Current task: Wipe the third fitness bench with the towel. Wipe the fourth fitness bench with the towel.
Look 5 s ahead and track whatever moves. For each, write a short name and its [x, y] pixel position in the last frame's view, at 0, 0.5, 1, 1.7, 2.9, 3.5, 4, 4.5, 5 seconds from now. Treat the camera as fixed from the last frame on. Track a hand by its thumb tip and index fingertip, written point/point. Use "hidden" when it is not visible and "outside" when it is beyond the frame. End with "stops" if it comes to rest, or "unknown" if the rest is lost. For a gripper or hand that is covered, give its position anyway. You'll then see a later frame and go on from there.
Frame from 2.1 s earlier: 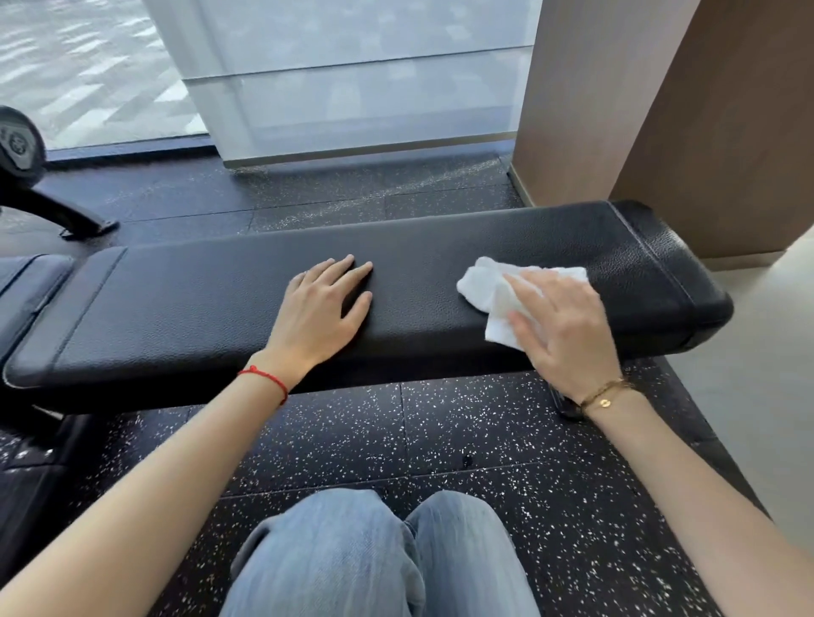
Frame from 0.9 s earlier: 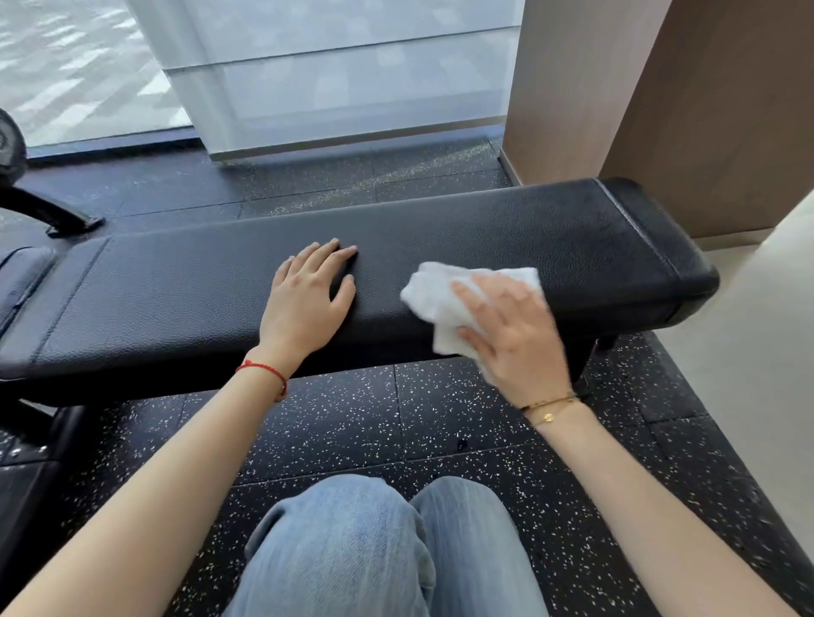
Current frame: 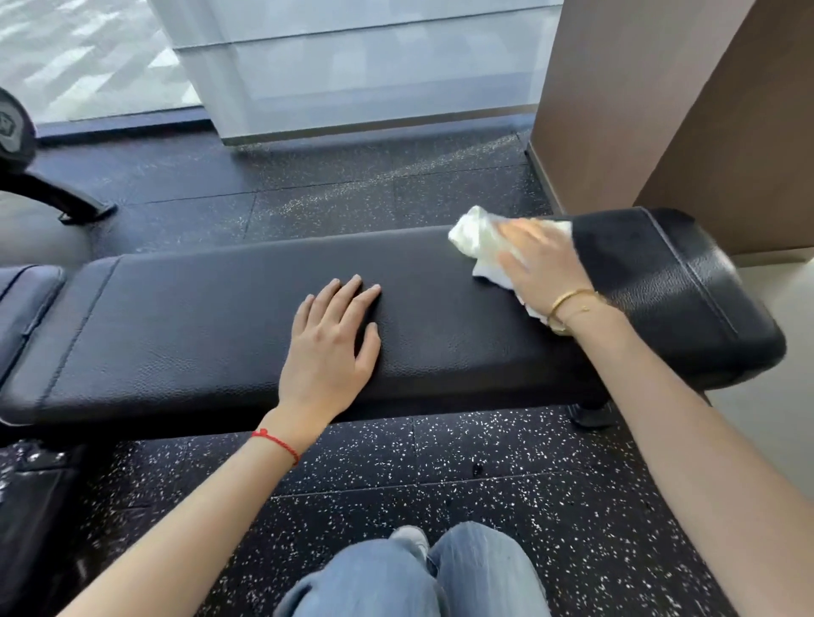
white towel: [504, 254] [598, 143] hidden hidden outside outside [491, 219] [536, 236] [518, 237]
left hand: [369, 325]/[370, 288] [327, 172]/[329, 147] unknown
right hand: [500, 252]/[498, 237] [633, 132]/[589, 116] unknown

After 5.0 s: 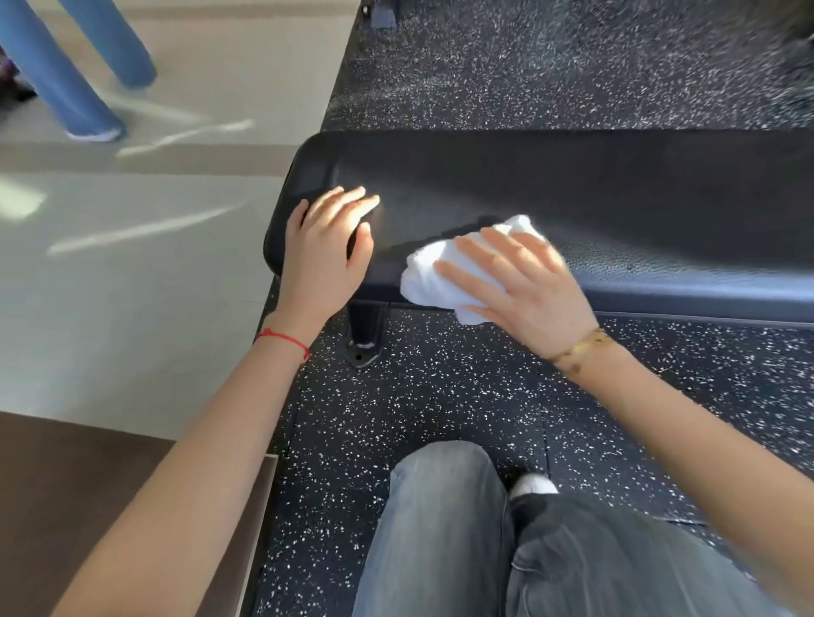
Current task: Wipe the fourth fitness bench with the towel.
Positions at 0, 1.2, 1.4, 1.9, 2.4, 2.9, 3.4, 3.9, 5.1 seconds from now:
white towel: [464, 270] [450, 269] [527, 275] [561, 271] [682, 284] [715, 283] [725, 277] [756, 282] outside
left hand: [359, 222]/[371, 200] [360, 223]/[374, 201] [359, 222]/[372, 202] [363, 224]/[375, 201] [494, 220]/[505, 204] [528, 215]/[527, 194] [567, 214]/[548, 190] [600, 220]/[581, 201] [694, 233]/[678, 206]
right hand: [480, 276]/[453, 252] [456, 279]/[422, 255] [537, 285]/[504, 263] [538, 287]/[554, 239] [663, 303]/[687, 248] [690, 301]/[707, 249] [704, 297]/[714, 243] [734, 300]/[755, 249] outside

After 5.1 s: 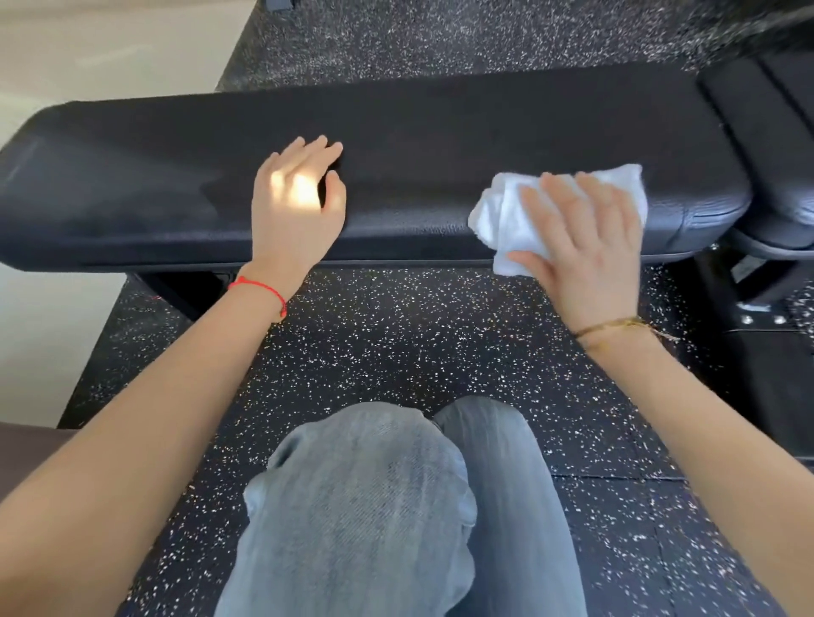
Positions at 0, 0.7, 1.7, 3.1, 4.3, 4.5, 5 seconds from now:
white towel: [547, 216] [610, 205] [800, 131] outside outside outside hidden
left hand: [323, 171]/[333, 148] [424, 169]/[427, 151] [613, 137]/[607, 107] [709, 148]/[679, 129] [705, 149]/[678, 125] [738, 89]/[707, 79] unknown
right hand: [514, 238]/[540, 180] [588, 189]/[612, 158] [768, 136]/[779, 103] [803, 237]/[804, 174] outside outside unknown

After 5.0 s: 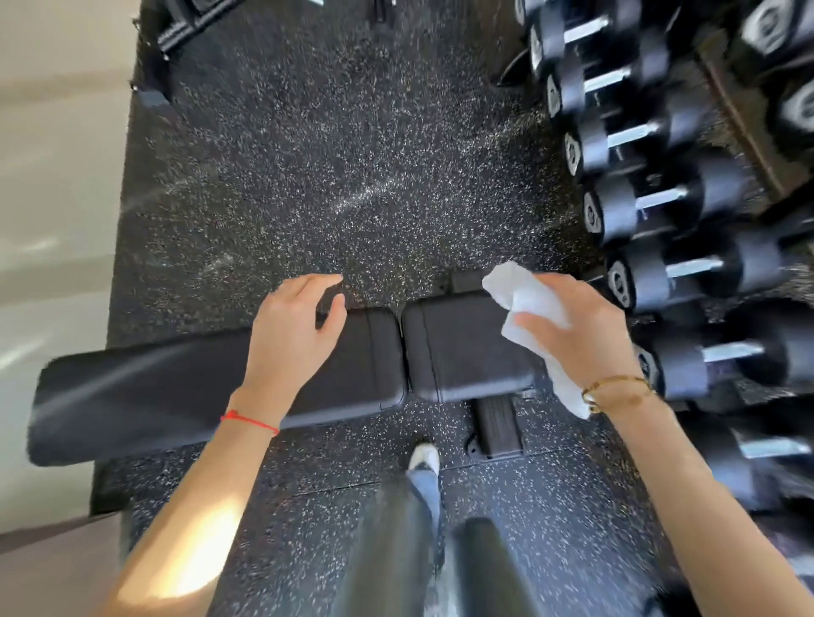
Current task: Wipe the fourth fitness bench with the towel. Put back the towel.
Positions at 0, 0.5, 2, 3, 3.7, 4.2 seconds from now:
white towel: [534, 318] [807, 269] outside outside outside outside
left hand: [334, 299]/[335, 280] [458, 210]/[455, 186] outside outside outside outside
right hand: [516, 314]/[523, 284] [758, 259]/[781, 210] outside outside outside outside

